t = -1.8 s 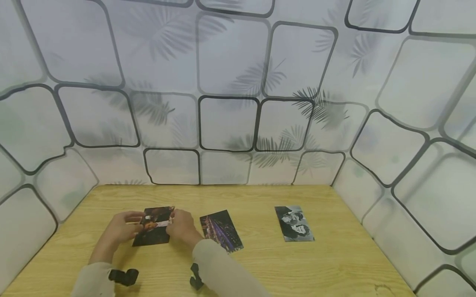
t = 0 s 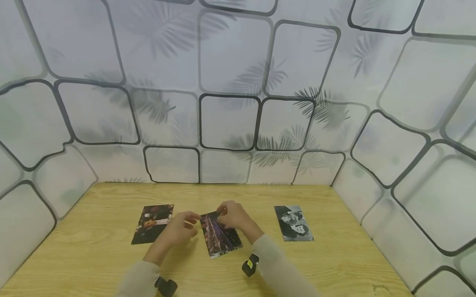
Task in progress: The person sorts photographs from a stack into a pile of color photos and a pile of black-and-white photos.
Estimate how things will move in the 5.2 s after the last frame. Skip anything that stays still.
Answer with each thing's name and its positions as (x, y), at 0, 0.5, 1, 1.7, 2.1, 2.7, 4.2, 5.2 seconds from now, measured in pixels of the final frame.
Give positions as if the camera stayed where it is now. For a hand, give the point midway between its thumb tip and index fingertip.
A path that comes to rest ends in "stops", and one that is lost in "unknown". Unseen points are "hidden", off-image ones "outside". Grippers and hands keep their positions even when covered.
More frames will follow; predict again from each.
color photo of a purple night cityscape: (221, 233) (221, 233) (220, 233) (220, 234) (218, 234) (218, 235) (246, 231) (259, 229)
left hand: (199, 225) (203, 224) (207, 225) (206, 223) (205, 221) (203, 221) (232, 226) (245, 226)
right hand: (218, 216) (227, 213) (230, 215) (229, 215) (228, 216) (228, 217) (255, 218) (268, 217)

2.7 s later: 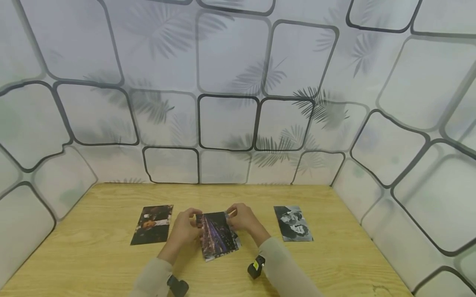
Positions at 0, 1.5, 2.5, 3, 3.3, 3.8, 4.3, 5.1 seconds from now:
color photo of a purple night cityscape: (217, 235) (245, 231) (258, 229) (269, 223) (271, 223) (254, 223) (226, 222) (165, 219)
left hand: (202, 222) (231, 227) (244, 227) (255, 220) (257, 220) (242, 218) (212, 218) (155, 214)
right hand: (227, 217) (254, 219) (267, 218) (278, 213) (280, 213) (265, 214) (237, 214) (182, 216)

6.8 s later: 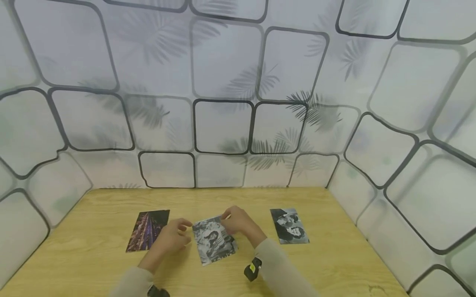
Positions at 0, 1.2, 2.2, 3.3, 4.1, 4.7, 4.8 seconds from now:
black-and-white photo of a dark-haired woman: (214, 239) (215, 239) (232, 234) (281, 222) (291, 224) stops
left hand: (192, 232) (198, 235) (214, 230) (264, 219) (276, 222) stops
right hand: (221, 221) (225, 224) (241, 225) (288, 216) (300, 218) (301, 216) (299, 214)

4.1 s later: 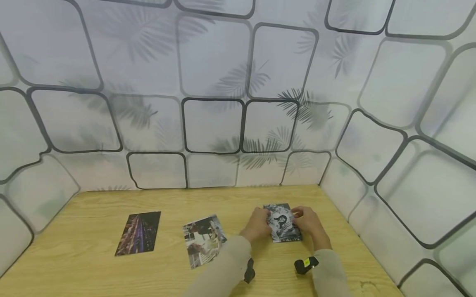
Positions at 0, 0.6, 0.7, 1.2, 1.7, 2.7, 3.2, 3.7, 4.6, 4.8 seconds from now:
color photo with white and brown scene: (205, 240) (205, 240) (205, 240) (205, 240) (205, 240) (205, 242) (202, 242) (202, 242) (199, 239) (194, 236)
left hand: (269, 221) (270, 222) (267, 222) (244, 224) (216, 229) (189, 235) (191, 234) (190, 234) (189, 232) (184, 229)
right hand: (293, 216) (294, 215) (292, 212) (261, 210) (233, 221) (218, 227) (216, 228) (215, 230) (211, 232) (209, 232)

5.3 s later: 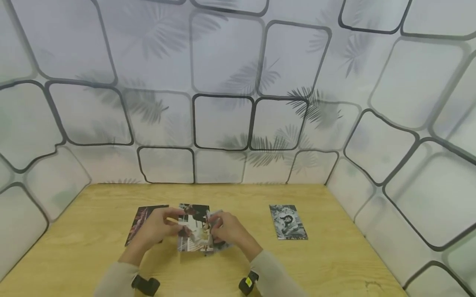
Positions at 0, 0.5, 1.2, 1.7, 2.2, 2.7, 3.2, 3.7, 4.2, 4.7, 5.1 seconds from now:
color photo with white and brown scene: (195, 228) (184, 225) (164, 219) (153, 219) (150, 222) stops
gray black-and-white group photo: (220, 244) (220, 244) (220, 244) (220, 244) (220, 244) (220, 244) (220, 244) (220, 244) (220, 244) (213, 226) (221, 228)
left hand: (184, 220) (174, 217) (151, 215) (140, 218) (137, 220) (135, 219) (149, 211) (179, 217) (194, 224) (202, 226) (203, 229)
right hand: (210, 227) (200, 225) (179, 218) (169, 220) (167, 223) (167, 224) (179, 220) (208, 215) (225, 216) (226, 219) (228, 220)

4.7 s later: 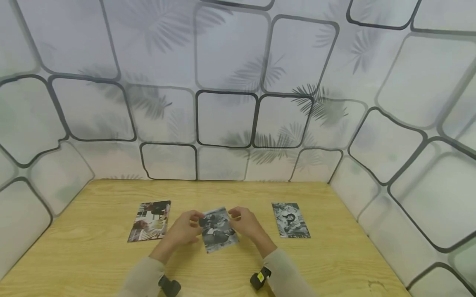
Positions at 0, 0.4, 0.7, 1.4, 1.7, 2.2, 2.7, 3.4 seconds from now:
gray black-and-white group photo: (218, 229) (220, 229) (221, 228) (234, 223) (247, 222) (265, 218) (282, 216) (291, 218)
left hand: (204, 223) (205, 226) (207, 227) (220, 223) (231, 222) (248, 218) (265, 216) (276, 219)
right hand: (228, 217) (230, 218) (231, 219) (246, 214) (257, 212) (274, 208) (291, 208) (300, 212)

